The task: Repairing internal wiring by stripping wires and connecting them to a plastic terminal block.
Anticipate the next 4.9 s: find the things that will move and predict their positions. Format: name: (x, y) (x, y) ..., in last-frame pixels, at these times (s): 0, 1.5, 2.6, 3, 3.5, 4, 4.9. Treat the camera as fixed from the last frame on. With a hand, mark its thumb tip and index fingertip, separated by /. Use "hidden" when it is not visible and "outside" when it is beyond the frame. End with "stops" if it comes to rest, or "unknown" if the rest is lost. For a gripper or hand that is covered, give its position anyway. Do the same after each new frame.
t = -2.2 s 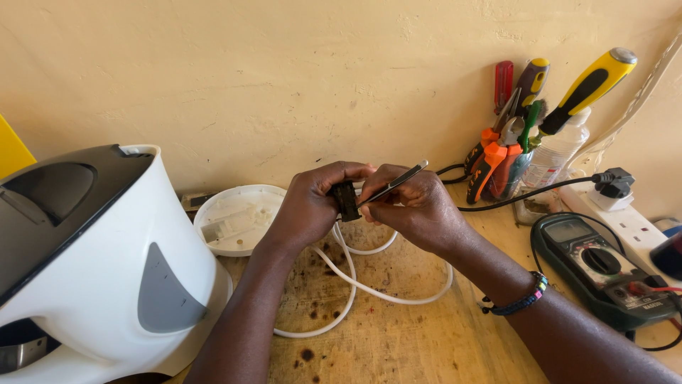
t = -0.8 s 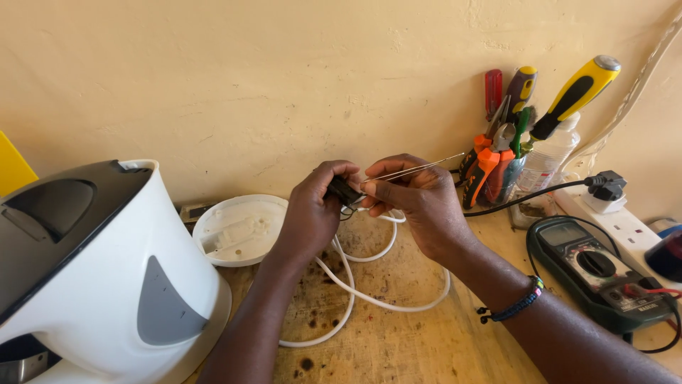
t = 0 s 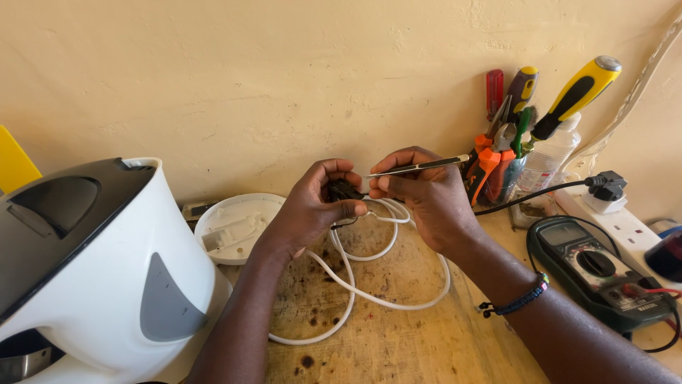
black plastic terminal block: (341, 191) (352, 200) (349, 197) (348, 195) (348, 196) (347, 192) (352, 202)
metal tweezers: (418, 166) (406, 178) (402, 185) (410, 170) (413, 170) (411, 173) (400, 198)
left hand: (366, 208)/(352, 168) (374, 224)/(367, 174) (371, 223)/(363, 172) (370, 221)/(363, 167) (371, 225)/(365, 168) (365, 220)/(358, 169) (369, 233)/(366, 184)
right hand: (376, 181)/(380, 166) (371, 198)/(374, 187) (370, 201)/(371, 190) (373, 194)/(379, 183) (379, 190)/(380, 177) (376, 193)/(374, 179) (376, 209)/(367, 206)

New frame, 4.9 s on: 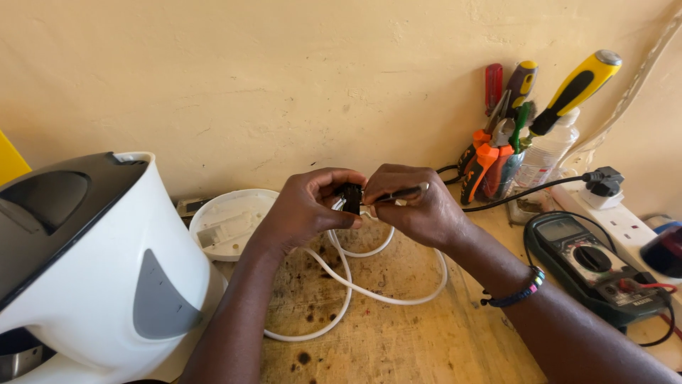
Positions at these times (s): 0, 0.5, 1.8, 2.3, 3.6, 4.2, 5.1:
black plastic terminal block: (350, 198) (345, 186) (348, 187) (348, 191) (347, 187) stops
metal tweezers: (397, 194) (405, 175) (404, 171) (421, 160) (402, 173) stops
left hand: (366, 229)/(363, 180) (356, 215)/(354, 168) (359, 215)/(357, 168) (361, 225)/(358, 162) (361, 217)/(357, 162) (359, 212)/(354, 158) (361, 214)/(356, 167)
right hand: (373, 205)/(364, 202) (372, 194)/(371, 184) (374, 190)/(373, 180) (388, 176)/(388, 163) (365, 192)/(377, 177) (377, 182)/(385, 174) (377, 182)/(382, 170)

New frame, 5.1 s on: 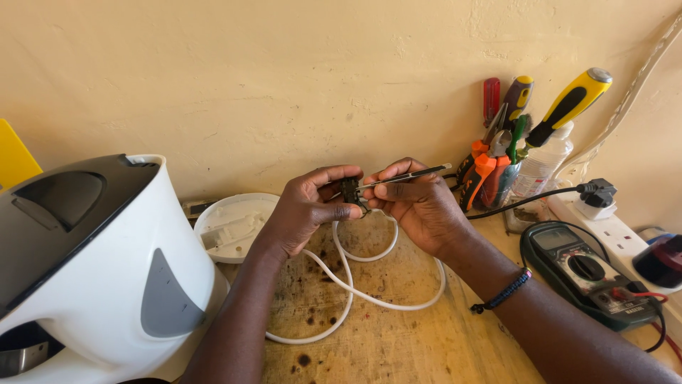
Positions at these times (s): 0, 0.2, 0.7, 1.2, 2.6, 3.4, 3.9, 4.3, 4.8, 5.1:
metal tweezers: (405, 177) (404, 178) (412, 172) (406, 176) (405, 177) (408, 172) (411, 172) (415, 181) (402, 202) (403, 203)
left hand: (363, 219)/(358, 173) (362, 218)/(358, 173) (367, 225)/(364, 177) (361, 221)/(361, 178) (354, 207)/(361, 176) (368, 218)/(356, 154) (368, 216)/(360, 155) (361, 209)/(358, 156) (360, 209)/(360, 158) (364, 208)/(362, 160)
right hand: (378, 188)/(384, 176) (378, 187)/(381, 177) (384, 180)/(387, 171) (376, 189)/(379, 179) (374, 184)/(369, 175) (383, 174)/(378, 171) (383, 177)/(379, 171) (379, 179)/(371, 175) (355, 201)/(357, 196) (356, 203)/(360, 188)

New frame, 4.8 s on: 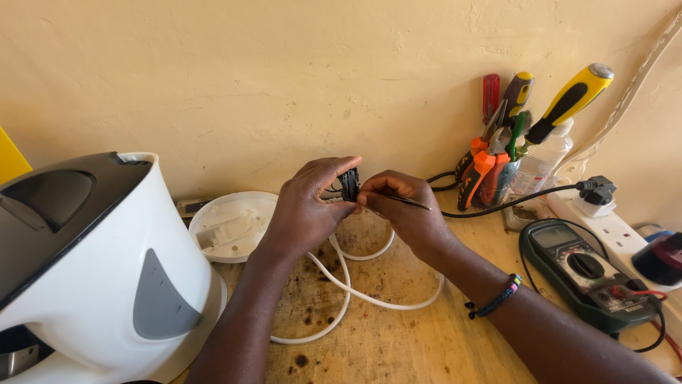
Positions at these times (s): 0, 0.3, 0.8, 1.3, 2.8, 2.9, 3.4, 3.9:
metal tweezers: (401, 199) (402, 200) (403, 206) (411, 197) (419, 187) (418, 187) (419, 188) (417, 174)
left hand: (359, 206)/(358, 155) (362, 205)/(360, 157) (367, 210)/(365, 157) (366, 203)/(362, 148) (371, 201)/(358, 147) (372, 202)/(359, 147) (372, 204)/(360, 148) (362, 213)/(349, 155)
right hand: (353, 199)/(355, 193) (354, 200)/(358, 185) (358, 200)/(359, 183) (355, 200)/(362, 167) (373, 192)/(378, 173) (373, 191)/(378, 174) (374, 188)/(378, 174) (382, 169)/(379, 165)

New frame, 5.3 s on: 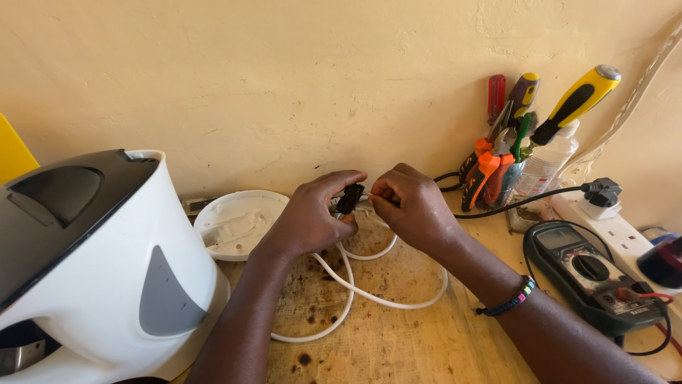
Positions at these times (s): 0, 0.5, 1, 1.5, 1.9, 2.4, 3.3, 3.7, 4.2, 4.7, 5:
black plastic terminal block: (350, 198) (356, 204) (357, 202) (357, 200) (359, 197) (358, 193) (360, 201) (362, 206) (361, 200) (360, 197) (361, 195)
metal tweezers: (382, 197) (383, 199) (385, 195) (387, 193) (387, 190) (390, 187) (395, 191) (392, 196) (388, 191) stops
left hand: (348, 221)/(365, 171) (354, 225)/(371, 181) (360, 225)/(371, 181) (362, 221)/(368, 174) (364, 222)/(372, 172) (367, 216)/(368, 167) (363, 225)/(374, 180) (365, 227)/(379, 183) (372, 227)/(369, 178) (370, 222)/(365, 173) (366, 221)/(362, 173)

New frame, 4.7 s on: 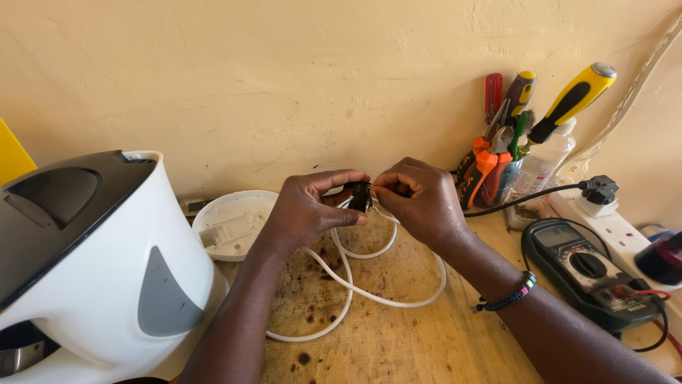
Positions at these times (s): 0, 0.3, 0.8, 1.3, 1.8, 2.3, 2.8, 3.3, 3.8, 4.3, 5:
black plastic terminal block: (359, 196) (360, 194) (361, 196) (346, 182) (356, 178) (357, 177) (349, 176) (351, 177) (339, 176) (342, 180) (345, 181)
metal tweezers: (389, 187) (389, 186) (390, 191) (384, 192) (378, 192) (381, 190) (383, 189) (395, 180) (383, 187) (377, 195) (376, 189)
left hand: (369, 221)/(364, 172) (366, 220)/(361, 173) (370, 220)/(364, 173) (342, 165)/(341, 171) (359, 180)/(353, 167) (350, 170)/(350, 159) (343, 161)/(346, 161) (341, 160)/(348, 166) (328, 150)/(339, 171) (332, 150)/(343, 171) (319, 153)/(350, 162)
right hand: (375, 188)/(374, 187) (376, 187)/(376, 187) (380, 188)/(378, 186) (363, 195)/(361, 194) (369, 202)/(363, 209) (369, 197)/(361, 203) (363, 196)/(358, 198) (365, 198)/(372, 193) (354, 207)/(361, 201) (349, 217)/(355, 210) (353, 202)/(359, 204)

